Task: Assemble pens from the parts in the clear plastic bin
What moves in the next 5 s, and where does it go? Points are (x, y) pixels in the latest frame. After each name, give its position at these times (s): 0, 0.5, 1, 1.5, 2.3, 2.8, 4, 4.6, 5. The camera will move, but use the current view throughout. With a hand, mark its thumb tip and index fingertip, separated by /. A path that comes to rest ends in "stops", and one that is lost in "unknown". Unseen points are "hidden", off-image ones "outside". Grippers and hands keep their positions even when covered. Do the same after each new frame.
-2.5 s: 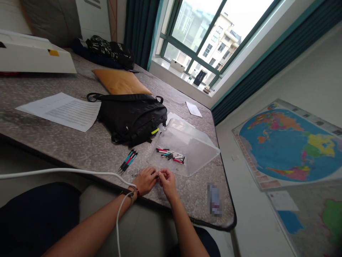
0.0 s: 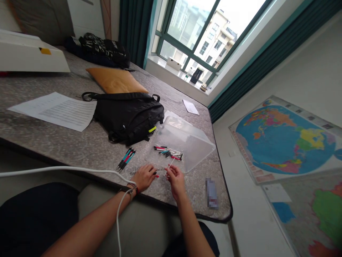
red pen barrel: (156, 176) (157, 176) (157, 175) (156, 176) (156, 177) (156, 175) (169, 175) (172, 174) (169, 173)
thin white pen refill: (171, 164) (159, 170) (158, 171) (159, 171) (158, 171) hidden hidden hidden hidden
right hand: (168, 169)/(170, 165) (161, 170)/(162, 170) (159, 171)/(159, 169) (161, 174)/(162, 168) (160, 171)/(159, 171) (177, 167)/(178, 165) (171, 176)/(169, 175) (174, 179)/(172, 174) (178, 165)/(176, 162)

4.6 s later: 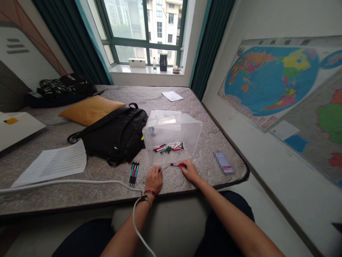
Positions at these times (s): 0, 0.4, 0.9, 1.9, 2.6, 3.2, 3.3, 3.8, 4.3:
left hand: (161, 171)/(162, 170) (161, 171)/(162, 170) (161, 171)/(162, 171) (161, 171)/(162, 171) (161, 171)/(162, 171) (162, 171)/(162, 171) (162, 171)/(162, 171) (165, 174)/(166, 172) (166, 176)/(169, 168)
right hand: (183, 168)/(179, 166) (180, 154)/(179, 153) (170, 152)/(170, 151) (165, 148)/(163, 148) (165, 149)/(164, 150) (166, 152)/(161, 150) (167, 151)/(164, 150) (185, 167)/(185, 166) (184, 164)/(184, 164)

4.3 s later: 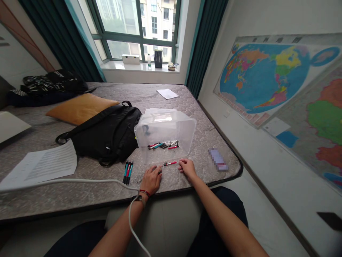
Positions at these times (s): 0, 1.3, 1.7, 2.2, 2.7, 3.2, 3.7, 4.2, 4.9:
red pen barrel: (172, 163) (168, 161) (159, 164) stops
right hand: (179, 162)/(179, 162) (170, 159)/(171, 158) (161, 157)/(160, 157) (165, 152)/(163, 153) (159, 155)/(158, 156) (159, 158)/(160, 159) (157, 165)/(159, 164) (162, 161)/(160, 161) (161, 165)/(161, 166)

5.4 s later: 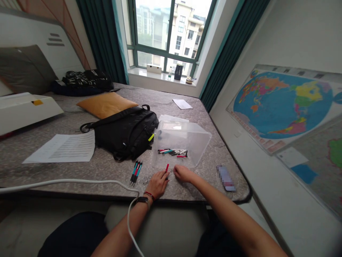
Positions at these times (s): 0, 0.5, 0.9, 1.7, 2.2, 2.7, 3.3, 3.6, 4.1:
red pen barrel: (167, 168) (167, 168) (167, 169) (167, 169) (173, 166) (180, 171) (180, 173) (180, 173) (176, 176)
left hand: (167, 180)/(170, 172) (167, 180)/(170, 174) (167, 180)/(170, 174) (168, 180)/(170, 174) (167, 180)/(170, 173) (166, 178)/(167, 177) stops
right hand: (175, 172)/(174, 172) (169, 163)/(169, 163) (168, 162)/(167, 164) (166, 164)/(169, 167) (171, 166)/(171, 166) (178, 170)/(176, 168) (179, 175)/(176, 174) (178, 176)/(176, 174) (175, 179)/(174, 177)

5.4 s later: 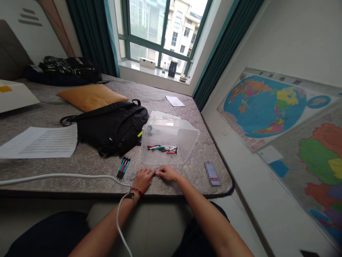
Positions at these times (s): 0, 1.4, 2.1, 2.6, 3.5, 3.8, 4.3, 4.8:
right hand: (156, 174)/(158, 178) (156, 176)/(159, 176) (156, 174)/(159, 177) (157, 172)/(159, 175) (161, 170)/(161, 172) stops

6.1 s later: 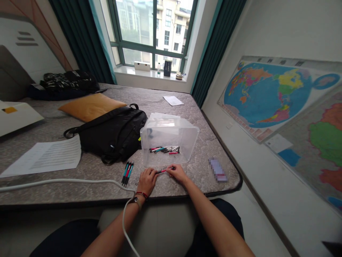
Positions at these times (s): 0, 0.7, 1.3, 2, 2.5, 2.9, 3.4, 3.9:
red pen barrel: (164, 171) (166, 170) (165, 170) (159, 174) (148, 175) (146, 178) (149, 180) (149, 180)
black pen grip section: (158, 172) (159, 172) (159, 172) (152, 172) (153, 172) (151, 176) stops
small silver pen tip: hidden hidden hidden hidden hidden (166, 166) (158, 177) (156, 178)
left hand: (158, 175)/(158, 173) (158, 175)/(158, 177) (158, 175)/(159, 174) (152, 173)/(153, 172) (154, 174)/(155, 172) (151, 178)/(152, 177) stops
right hand: (166, 169)/(167, 170) (169, 166)/(170, 168) (169, 166)/(170, 168) (165, 170)/(166, 173) (174, 156)/(175, 156) (166, 166)/(167, 167) (160, 178)/(159, 177) (157, 179)/(157, 179)

